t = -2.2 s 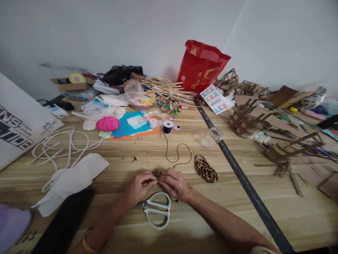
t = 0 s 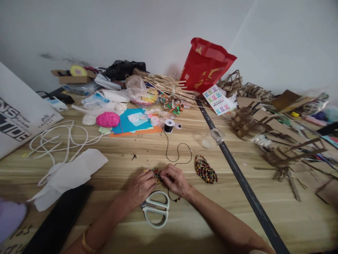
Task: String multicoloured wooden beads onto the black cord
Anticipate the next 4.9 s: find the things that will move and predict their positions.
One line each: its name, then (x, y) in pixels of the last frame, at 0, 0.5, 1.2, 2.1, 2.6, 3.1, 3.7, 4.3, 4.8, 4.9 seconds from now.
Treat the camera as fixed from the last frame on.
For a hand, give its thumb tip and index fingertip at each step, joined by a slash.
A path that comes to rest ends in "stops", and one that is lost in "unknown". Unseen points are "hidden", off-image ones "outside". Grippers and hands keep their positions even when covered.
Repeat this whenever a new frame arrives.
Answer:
left hand: (156, 183)/(156, 188) (152, 181)/(154, 185) (149, 181)/(151, 185) (153, 181)/(153, 180) (155, 182)/(154, 180) stops

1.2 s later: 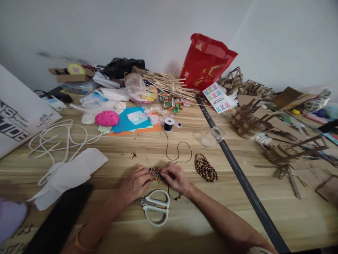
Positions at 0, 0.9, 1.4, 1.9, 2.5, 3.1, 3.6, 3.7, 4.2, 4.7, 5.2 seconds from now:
left hand: (149, 179)/(151, 183) (153, 179)/(153, 179) (155, 181)/(154, 179) stops
right hand: (163, 174)/(162, 176) (162, 178)/(161, 180) (162, 179)/(161, 182) stops

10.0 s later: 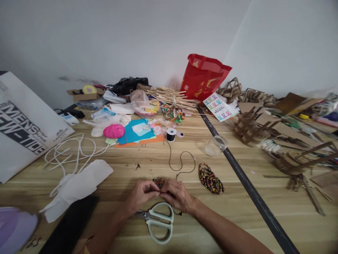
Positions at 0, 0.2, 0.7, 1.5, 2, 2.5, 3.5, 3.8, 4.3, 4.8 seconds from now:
left hand: (159, 194)/(158, 193) (160, 194)/(157, 194) (159, 192)/(158, 195) (152, 187)/(153, 190) (152, 195)/(153, 201) (152, 192)/(155, 198) (153, 192)/(155, 191) (155, 195)/(157, 194) (155, 194)/(157, 194) (147, 181)/(147, 182)
right hand: (161, 196)/(161, 195) (161, 197)/(161, 195) (164, 197)/(163, 196) (170, 188)/(171, 193) (167, 191)/(166, 193) (163, 195)/(161, 192) (162, 198)/(161, 198) (161, 198)/(160, 196) (161, 196)/(159, 195) (164, 190)/(161, 191)

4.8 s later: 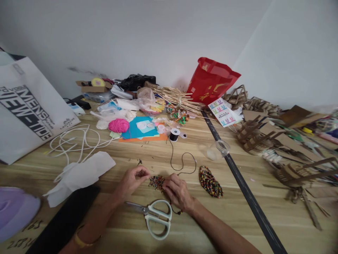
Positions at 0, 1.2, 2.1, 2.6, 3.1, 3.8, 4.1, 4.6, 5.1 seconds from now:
left hand: (149, 176)/(149, 178) (151, 183)/(153, 187) (149, 184)/(151, 188) (155, 186)/(155, 187) (157, 189)/(157, 189) stops
right hand: (165, 187)/(162, 188) (168, 179)/(168, 182) (168, 179)/(167, 183) (167, 184)/(166, 186) (164, 189)/(163, 190) stops

